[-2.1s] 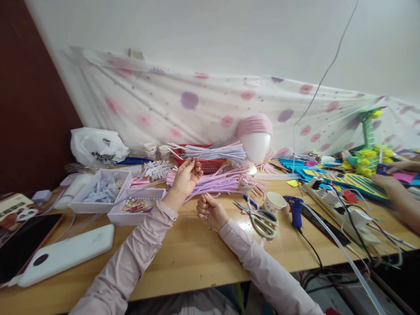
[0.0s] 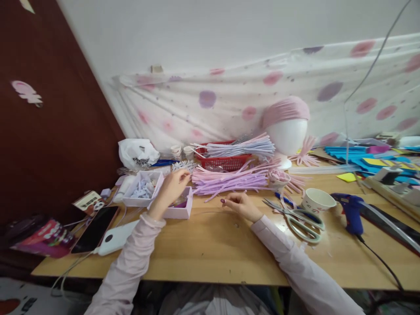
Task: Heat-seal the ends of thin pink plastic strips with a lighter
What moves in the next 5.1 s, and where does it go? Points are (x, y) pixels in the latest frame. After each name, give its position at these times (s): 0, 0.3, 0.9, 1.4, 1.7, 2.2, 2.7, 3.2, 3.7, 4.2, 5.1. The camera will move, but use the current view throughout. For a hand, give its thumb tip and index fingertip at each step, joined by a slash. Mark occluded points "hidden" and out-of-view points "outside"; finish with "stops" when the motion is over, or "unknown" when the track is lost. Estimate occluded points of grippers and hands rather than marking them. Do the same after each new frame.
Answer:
thin pink plastic strip: (188, 172) (166, 183) hidden hidden hidden hidden hidden hidden hidden hidden hidden
thin pink plastic strip: hidden hidden hidden (161, 183) (196, 173) (227, 179) (221, 170) (230, 180) (232, 183) (233, 184) (219, 175)
left hand: (191, 179)/(192, 176) (168, 190)/(169, 190) (163, 190)/(163, 191) (159, 185)/(160, 188) (193, 174)/(195, 177) (217, 184)/(222, 184) (212, 160)/(216, 165) (230, 173)/(235, 175) (236, 177)/(241, 179) (236, 178)/(242, 182) (220, 165)/(223, 170)
right hand: (222, 201)/(225, 208) (224, 204)/(225, 207) (223, 203)/(229, 212) (224, 203)/(230, 212) (227, 191)/(224, 190) (242, 181)/(241, 177) (244, 180)/(238, 180) (230, 190)/(227, 199) (230, 191)/(226, 200) (229, 191)/(226, 201) (233, 187)/(228, 203)

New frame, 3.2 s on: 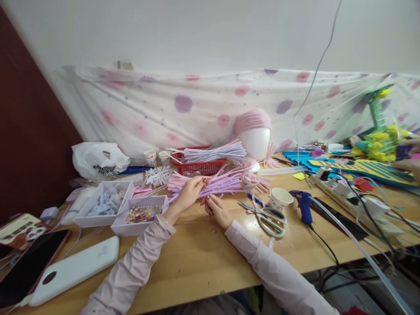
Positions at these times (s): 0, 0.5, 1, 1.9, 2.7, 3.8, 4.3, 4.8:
thin pink plastic strip: (207, 186) (209, 189) (210, 189) (196, 181) (195, 176) (198, 184) (200, 187) (196, 186)
left hand: (207, 179)/(212, 180) (212, 182)/(217, 184) (213, 183)/(218, 187) (196, 171)/(199, 176) (190, 167)/(195, 172) (198, 171)/(197, 176) (199, 173)/(198, 177) (196, 171)/(196, 174)
right hand: (207, 196)/(205, 205) (207, 197)/(204, 206) (207, 197)/(204, 207) (210, 193)/(206, 210) (207, 196)/(207, 209) (203, 200)/(196, 204) (203, 200)/(204, 208) (200, 203)/(202, 209)

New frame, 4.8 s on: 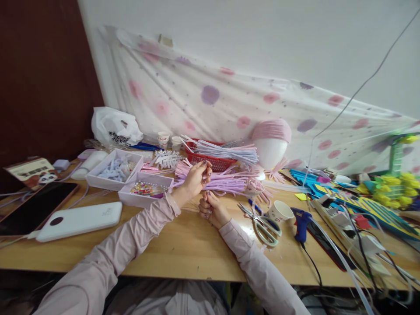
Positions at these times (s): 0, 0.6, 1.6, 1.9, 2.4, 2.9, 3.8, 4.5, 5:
thin pink plastic strip: (207, 177) (205, 173) (200, 164) (200, 163) (191, 148) (193, 144) (160, 151) hidden hidden
left hand: (210, 163)/(210, 166) (207, 159)/(207, 162) (205, 157)/(204, 160) (204, 158)/(205, 160) (198, 148)/(197, 151) (197, 142)/(202, 150) (160, 156)/(161, 156) (146, 177)/(146, 178) (145, 169)/(146, 171)
right hand: (207, 193)/(207, 200) (207, 193)/(206, 200) (205, 194)/(204, 201) (204, 195)/(203, 201) (203, 196)/(203, 202) (209, 191)/(208, 197) (206, 195)/(214, 206) stops

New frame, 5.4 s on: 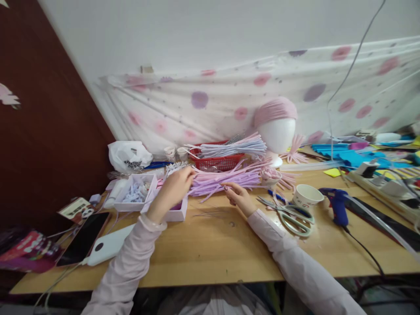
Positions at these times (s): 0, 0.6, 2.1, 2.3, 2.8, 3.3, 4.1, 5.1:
thin pink plastic strip: (197, 172) (199, 170) (224, 182) (225, 182) (226, 183) stops
left hand: (192, 176)/(195, 177) (192, 171)/(193, 171) (226, 173)/(230, 171) (227, 174)/(232, 175) (228, 175)/(234, 176) (228, 176)/(234, 176) stops
right hand: (226, 188)/(221, 185) (245, 175)/(245, 176) (229, 188)/(226, 193) (229, 188)/(226, 193) (230, 189)/(226, 194) stops

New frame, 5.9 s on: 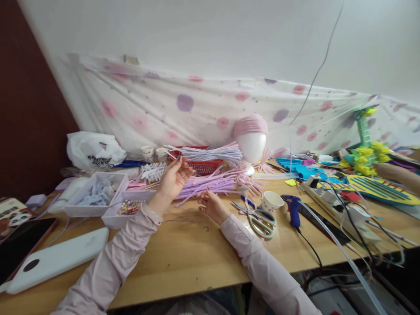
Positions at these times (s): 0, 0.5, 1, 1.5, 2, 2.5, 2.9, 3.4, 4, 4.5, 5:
thin pink plastic strip: (176, 157) (185, 164) (186, 166) (191, 166) (193, 166) (193, 164) (193, 165) (190, 163) (191, 166) (190, 165) (178, 159)
left hand: (183, 160)/(185, 159) (184, 162)/(187, 161) (188, 162)/(187, 163) (193, 167)/(193, 162) (194, 168)/(195, 163) (193, 166)/(195, 161) (193, 166)/(195, 161) (192, 165)/(193, 161) (193, 167)/(194, 163) (191, 166)/(192, 163) (182, 163)/(183, 156)
right hand: (205, 189)/(203, 197) (201, 193)/(198, 200) (199, 198)/(198, 201) (198, 199)/(197, 199) (197, 200)/(194, 197) (197, 201)/(195, 197) (197, 201)/(195, 197) (196, 200)/(193, 198) (194, 200)/(191, 210) (195, 199)/(198, 212) (195, 201)/(199, 214)

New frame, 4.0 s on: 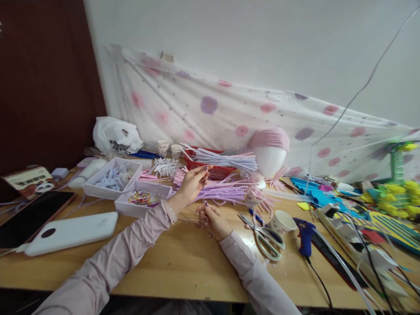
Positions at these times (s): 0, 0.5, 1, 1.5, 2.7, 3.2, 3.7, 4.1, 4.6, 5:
thin pink plastic strip: (207, 169) (206, 168) (196, 160) (158, 178) hidden hidden hidden hidden hidden hidden
thin pink plastic strip: hidden hidden hidden hidden (195, 175) (218, 188) (207, 170) (205, 170) (212, 169) (221, 185)
left hand: (210, 171)/(211, 167) (207, 170)/(209, 166) (199, 164)/(201, 158) (153, 181)/(156, 178) (192, 176)/(192, 178) (207, 188)/(211, 188) (203, 169)/(202, 167) (202, 170)/(200, 171) (212, 163)/(209, 166) (221, 179)/(222, 182)
right hand: (205, 204)/(199, 214) (206, 203)/(206, 217) (205, 205)/(206, 219) (201, 212)/(210, 224) (214, 197)/(208, 194) (232, 191)/(232, 193) (235, 189)/(233, 186) (238, 189)/(235, 186) (232, 192)/(228, 189) (225, 196)/(219, 195)

